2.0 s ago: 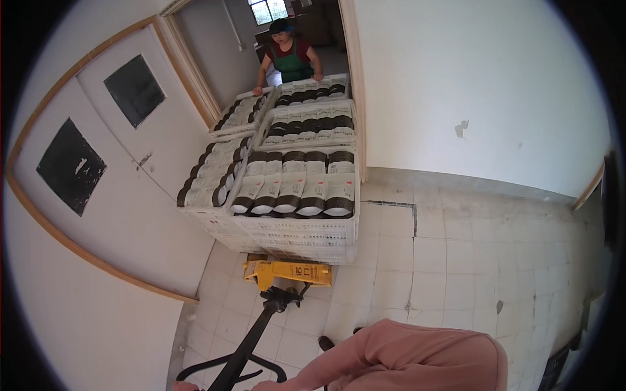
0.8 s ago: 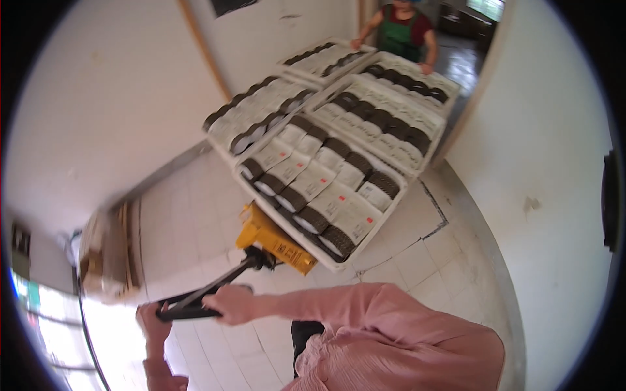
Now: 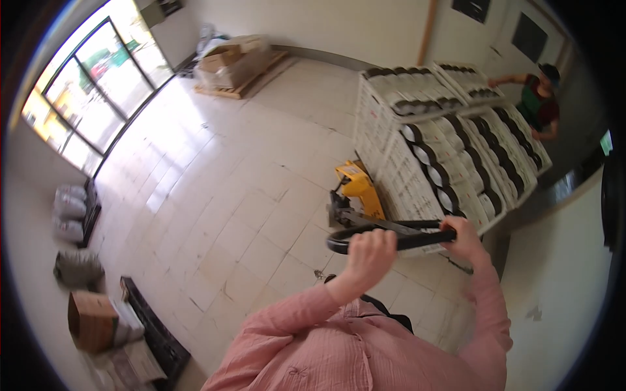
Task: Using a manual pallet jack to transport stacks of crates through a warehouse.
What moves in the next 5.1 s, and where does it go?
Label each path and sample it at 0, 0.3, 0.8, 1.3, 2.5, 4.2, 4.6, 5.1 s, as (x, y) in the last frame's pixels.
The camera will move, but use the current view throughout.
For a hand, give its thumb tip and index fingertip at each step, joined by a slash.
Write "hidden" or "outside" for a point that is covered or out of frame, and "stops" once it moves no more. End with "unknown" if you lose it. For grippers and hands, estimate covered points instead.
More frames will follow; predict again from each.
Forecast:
yellow pallet jack with black handle: (358, 194) (355, 235) (357, 297) (341, 340) outside outside outside outside
pallet load of stacked white crates: (448, 156) (444, 182) (429, 245) (411, 310) outside outside outside outside
left hand: (389, 247)/(388, 245) (418, 290)/(418, 288) (405, 342)/(403, 342) (392, 377)/(389, 379) outside outside outside outside
right hand: (443, 240)/(448, 231) (455, 277)/(461, 274) (442, 340)/(449, 338) (423, 379)/(433, 377) outside outside outside outside

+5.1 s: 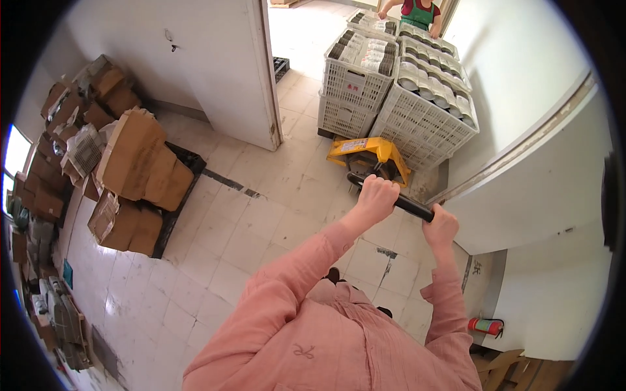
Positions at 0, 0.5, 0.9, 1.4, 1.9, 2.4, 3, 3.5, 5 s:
yellow pallet jack with black handle: (372, 158) (263, 142) (303, 175) (254, 244) (211, 309) (184, 360) (158, 387) outside outside
pallet load of stacked white crates: (399, 93) (283, 68) (329, 92) (266, 157) (197, 247) (157, 341) outside outside hidden
left hand: (387, 198)/(388, 197) (278, 182)/(274, 180) (320, 216)/(318, 213) (289, 296)/(285, 297) (242, 360)/(238, 360) outside outside outside unknown
right hand: (427, 215)/(431, 214) (327, 203)/(330, 205) (373, 240)/(377, 241) (345, 315)/(348, 316) (291, 384)/(293, 387) outside outside outside unknown

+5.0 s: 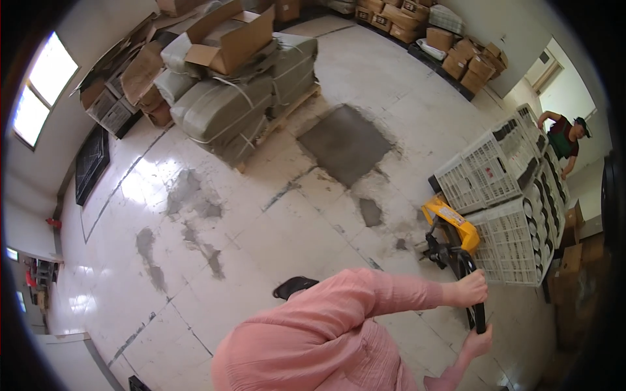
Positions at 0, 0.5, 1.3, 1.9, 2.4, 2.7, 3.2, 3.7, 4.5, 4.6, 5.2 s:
yellow pallet jack with black handle: (453, 227) (396, 256) (266, 291) (177, 300) (134, 294) (119, 286) (94, 285) (81, 275) (52, 283) stops
pallet load of stacked white crates: (505, 195) (466, 230) (317, 289) (175, 312) (120, 302) (102, 296) (76, 292) (65, 281) (42, 286) stops
left hand: (475, 297)/(474, 296) (402, 333)/(401, 330) (253, 378)/(251, 375) (172, 361)/(172, 358) (122, 349)/(122, 346) (108, 332)/(107, 330) (89, 324)/(88, 321) (74, 311)/(74, 310) (54, 287)/(53, 286) (52, 282)/(51, 283) (49, 267)/(48, 266)
right hand: (480, 325)/(483, 327) (412, 362)/(416, 366) outside outside (140, 379)/(140, 382) (126, 363)/(127, 366) (101, 350)/(101, 354) (82, 333)/(82, 336) (57, 305)/(56, 305) (56, 301)/(54, 301) (54, 286)/(52, 286)

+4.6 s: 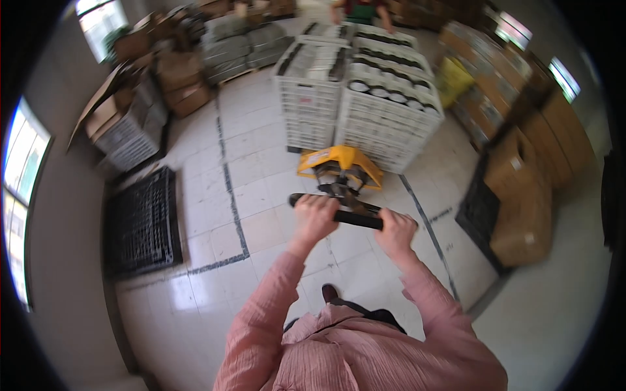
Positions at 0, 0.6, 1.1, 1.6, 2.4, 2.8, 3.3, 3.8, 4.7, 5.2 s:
yellow pallet jack with black handle: (340, 166) (347, 162) (360, 163) (351, 167) (369, 160) (371, 160) (365, 155) (365, 164) (334, 165) (355, 193)
pallet load of stacked white crates: (356, 94) (354, 90) (369, 101) (361, 104) (378, 100) (381, 96) (376, 85) (375, 90) (344, 94) (364, 110)
left hand: (331, 211)/(332, 210) (293, 195)/(286, 203) (321, 214)/(316, 227) (343, 219)/(339, 231) (352, 233)/(350, 248) (375, 232)/(373, 244) (382, 233)/(379, 243) (374, 257)/(368, 266) (377, 236)/(376, 237) (425, 242)/(421, 245)
right hand: (379, 223)/(381, 220) (339, 215)/(341, 208) (371, 228)/(375, 225) (386, 225)/(394, 228) (398, 241)/(404, 236) (410, 228)/(418, 226) (415, 226)/(415, 225) (406, 244)/(412, 245) (414, 239)/(419, 236) (449, 247)/(451, 241)

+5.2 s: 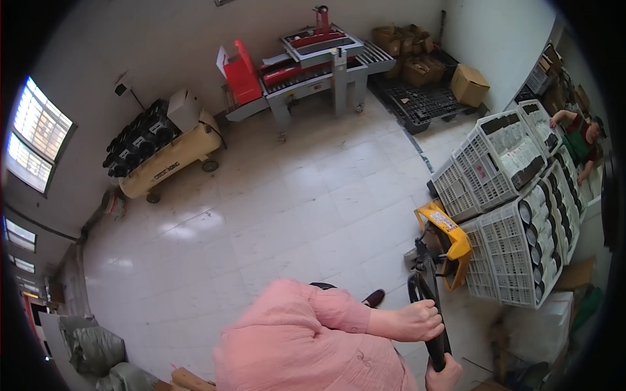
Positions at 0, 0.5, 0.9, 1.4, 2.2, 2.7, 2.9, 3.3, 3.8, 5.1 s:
yellow pallet jack with black handle: (444, 242) (424, 252) (413, 269) (230, 294) (117, 310) (89, 299) (82, 300) (68, 296) (60, 274) (70, 272)
pallet load of stacked white crates: (514, 203) (504, 222) (503, 230) (281, 286) (106, 318) (77, 302) (71, 302) (58, 294) (51, 268) (57, 271)
left hand: (429, 331)/(425, 328) (367, 324)/(365, 320) (329, 249)/(319, 242) (186, 240)/(180, 235) (99, 272)/(101, 266) (81, 266)/(81, 263) (75, 270)/(74, 266) (64, 275)/(64, 274) (61, 284)/(61, 283) (64, 299)/(64, 298)
right hand: (430, 358)/(436, 357) (365, 361)/(370, 360) (329, 294)/(334, 296) (197, 277)/(196, 283) (104, 288)/(105, 292) (83, 281)/(83, 284) (78, 284)/(77, 286) (66, 292)/(66, 292) (63, 300)/(62, 300) (69, 317)/(67, 318)

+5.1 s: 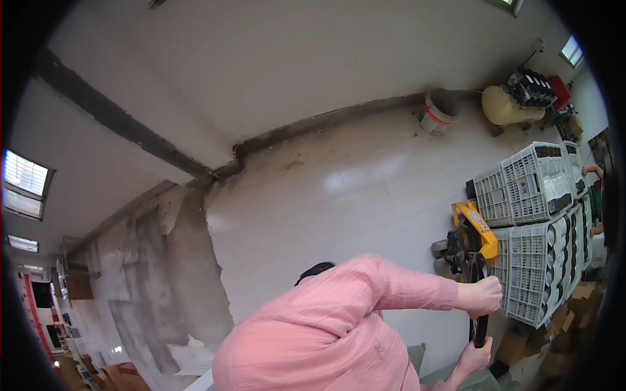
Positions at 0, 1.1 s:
yellow pallet jack with black handle: (474, 233) (463, 242)
left hand: (476, 309)/(478, 305) (472, 322)/(478, 317)

